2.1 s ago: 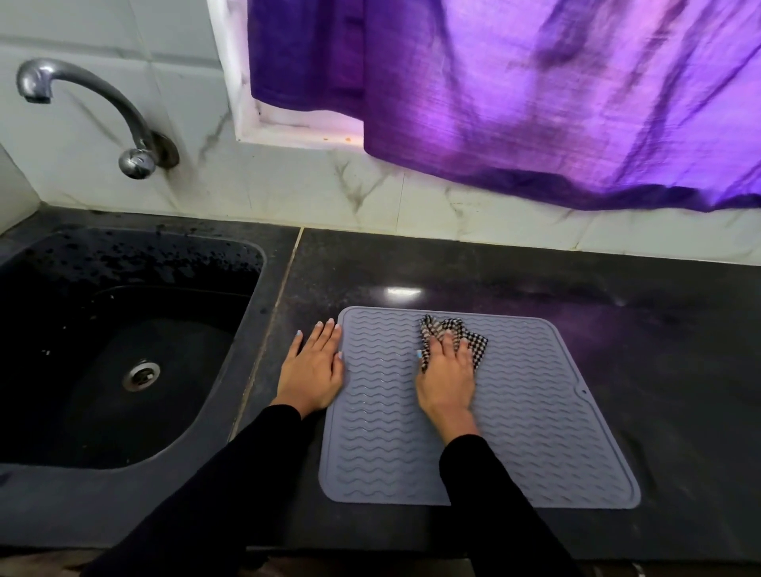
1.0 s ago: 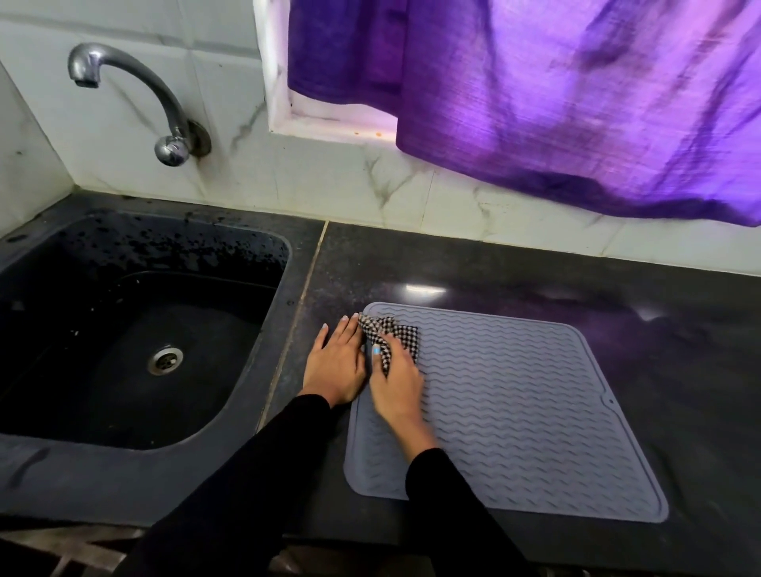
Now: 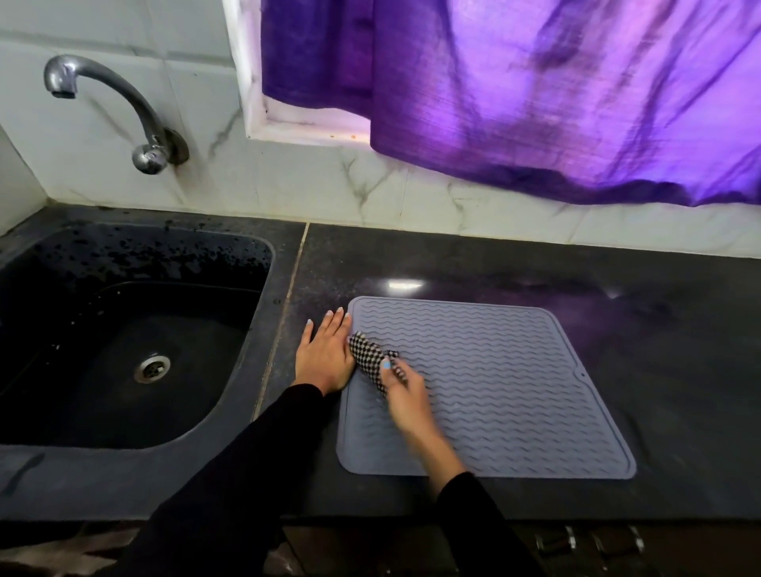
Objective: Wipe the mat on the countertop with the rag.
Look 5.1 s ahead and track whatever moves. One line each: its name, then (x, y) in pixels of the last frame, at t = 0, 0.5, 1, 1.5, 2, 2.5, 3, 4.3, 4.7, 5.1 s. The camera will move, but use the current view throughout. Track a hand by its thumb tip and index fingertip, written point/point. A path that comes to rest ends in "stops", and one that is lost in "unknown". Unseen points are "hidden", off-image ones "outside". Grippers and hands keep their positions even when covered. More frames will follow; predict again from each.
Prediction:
black and white checkered rag: (373, 359) (407, 360) (396, 344) (381, 363) (387, 353) (434, 365) (383, 373) (441, 391) (391, 400) (452, 407)
left hand: (350, 338)/(348, 311) (345, 382)/(349, 343) (344, 384)/(346, 344) (344, 381)/(344, 343) (342, 382)/(345, 343) (344, 380)/(346, 342) (346, 384)/(353, 350) (347, 392)/(348, 354) stops
right hand: (382, 361)/(377, 355) (385, 380)/(398, 352) (424, 338)/(413, 337) (395, 386)/(367, 361) (398, 379)/(373, 345) (443, 374)/(432, 361) (393, 410)/(370, 376) (457, 423)/(428, 404) (396, 447)/(365, 429) (461, 436)/(435, 413)

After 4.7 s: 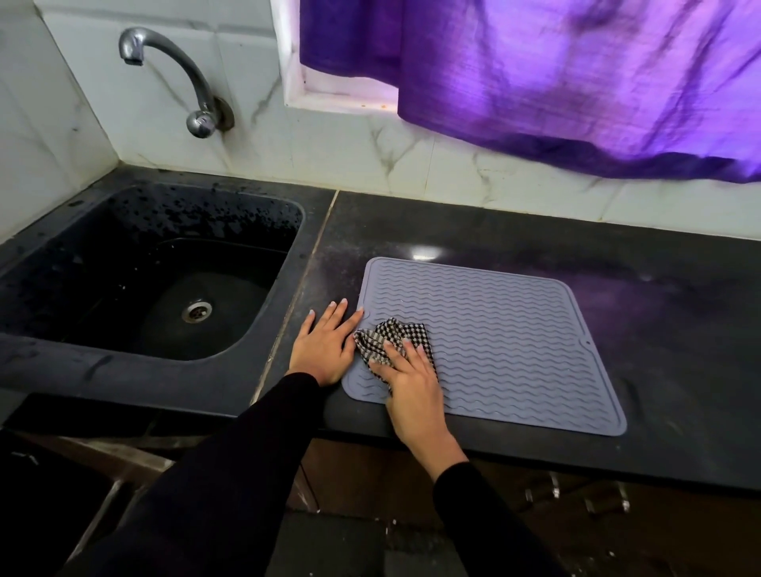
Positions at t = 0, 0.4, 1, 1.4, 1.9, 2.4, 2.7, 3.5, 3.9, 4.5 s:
black and white checkered rag: (394, 344) (449, 354) (426, 364) (518, 352) (446, 356) (571, 340) (506, 354) (462, 333) (474, 341) (479, 327)
right hand: (394, 384)/(368, 367) (455, 380)/(433, 359) (441, 420)/(415, 381) (529, 375)/(526, 338) (482, 393)/(442, 360) (561, 365)/(568, 343) (484, 384)/(499, 345) (455, 332)/(469, 324) (487, 314)/(490, 326) (459, 332)/(475, 315)

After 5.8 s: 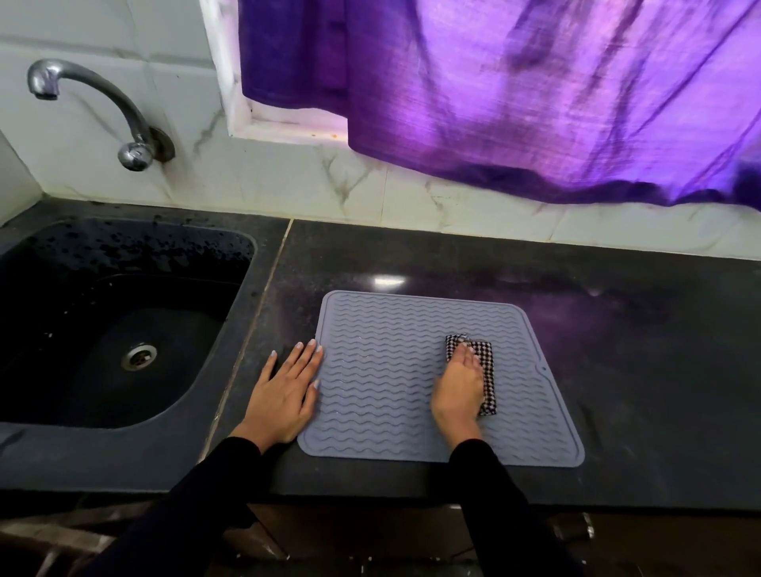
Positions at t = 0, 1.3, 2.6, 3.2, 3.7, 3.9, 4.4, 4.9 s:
black and white checkered rag: (472, 369) (367, 332) (529, 325) (512, 361) stops
left hand: (313, 380)/(313, 352) (323, 344)/(324, 315) (413, 349)/(415, 345) (448, 359)/(442, 358) (429, 338)/(431, 340) (390, 306)/(392, 320) (444, 361)/(446, 322) (439, 353)/(433, 336)
right hand: (458, 372)/(474, 341) (378, 326)/(378, 316) (520, 344)/(537, 320) (500, 374)/(507, 346) stops

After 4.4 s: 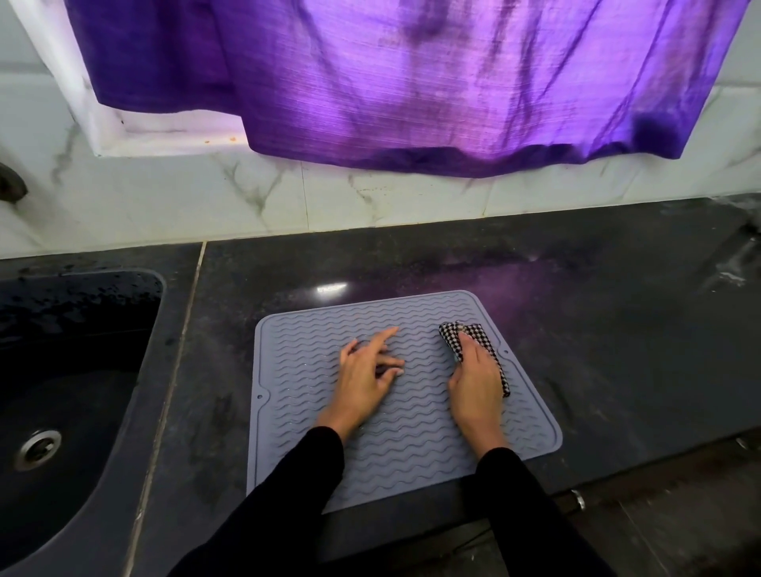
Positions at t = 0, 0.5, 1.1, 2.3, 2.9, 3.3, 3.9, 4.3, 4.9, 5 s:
black and white checkered rag: (474, 351) (473, 351) (472, 350) (405, 322) (480, 326) (475, 324) (451, 303) (373, 314) (404, 319) (370, 325)
left hand: (404, 369)/(398, 326) (397, 361)/(387, 344) (426, 339)/(419, 302) (283, 349)/(272, 339) (419, 348)/(423, 324) (395, 327)/(402, 314) (262, 351)/(254, 334) (259, 355)/(255, 327) stops
right hand: (465, 367)/(466, 334) (466, 366)/(466, 333) (460, 371)/(462, 337) (411, 327)/(409, 310) (476, 348)/(475, 317) (468, 340)/(473, 312) (448, 314)/(454, 296) (373, 326)/(370, 302) (380, 326)/(395, 295) (351, 333)/(360, 299)

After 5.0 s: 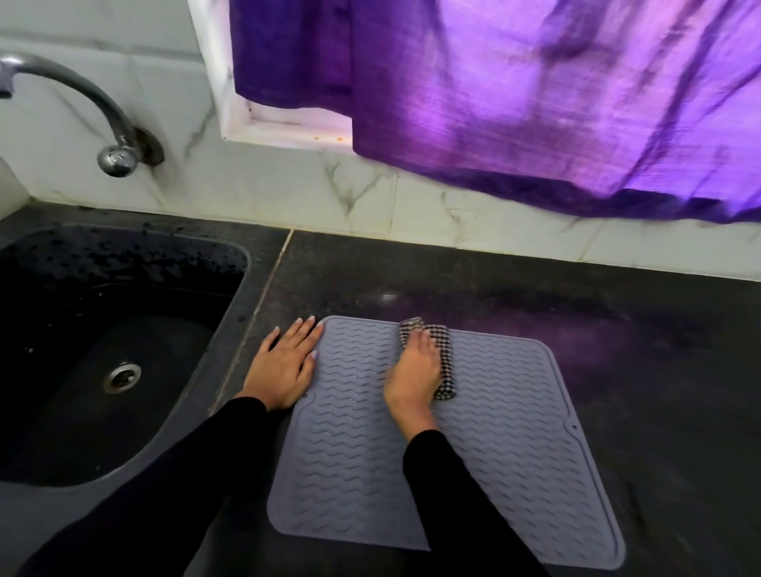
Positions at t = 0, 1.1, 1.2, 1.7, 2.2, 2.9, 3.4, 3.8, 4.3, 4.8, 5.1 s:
black and white checkered rag: (429, 353) (374, 358) (370, 348) (454, 384) (407, 369) (335, 411) (352, 421) (381, 392) (334, 409) (455, 411) (431, 442)
left hand: (313, 352)/(319, 322) (314, 357)/(323, 324) (313, 358)/(323, 324) (312, 356)/(321, 321) (305, 357)/(316, 325) (298, 383)/(311, 343) (297, 381)/(311, 342) (296, 383)/(313, 344) (299, 382)/(314, 345) (307, 390)/(312, 357) (306, 394)/(312, 357)
right hand: (407, 355)/(425, 323) (352, 366)/(358, 331) (370, 351)/(367, 333) (426, 387)/(449, 351) (419, 365)/(426, 345) (350, 402)/(343, 384) (324, 448)/(331, 391) (384, 386)/(387, 364) (323, 427)/(326, 390) (449, 429)/(461, 402) (396, 447)/(424, 409)

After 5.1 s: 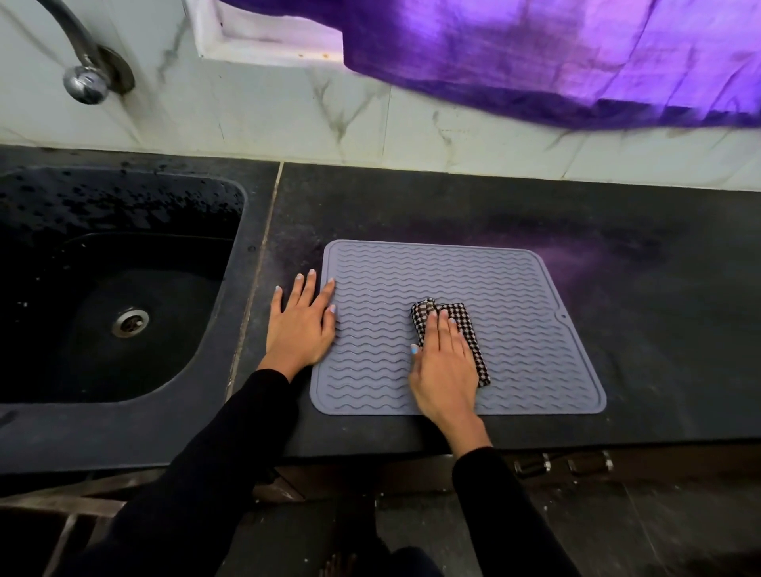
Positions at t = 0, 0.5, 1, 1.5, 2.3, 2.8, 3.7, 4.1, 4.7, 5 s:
black and white checkered rag: (449, 334) (537, 311) (476, 328) (556, 304) (558, 312) (521, 325) (556, 335) (610, 276) (553, 294) (497, 260)
right hand: (419, 341)/(440, 310) (532, 308)/(539, 294) (459, 335)/(470, 302) (554, 309)/(556, 295) (567, 308)/(559, 300) (502, 336)/(513, 301) (547, 349)/(552, 321) (607, 288)/(605, 278) (564, 279)/(546, 284) (499, 268)/(501, 260)

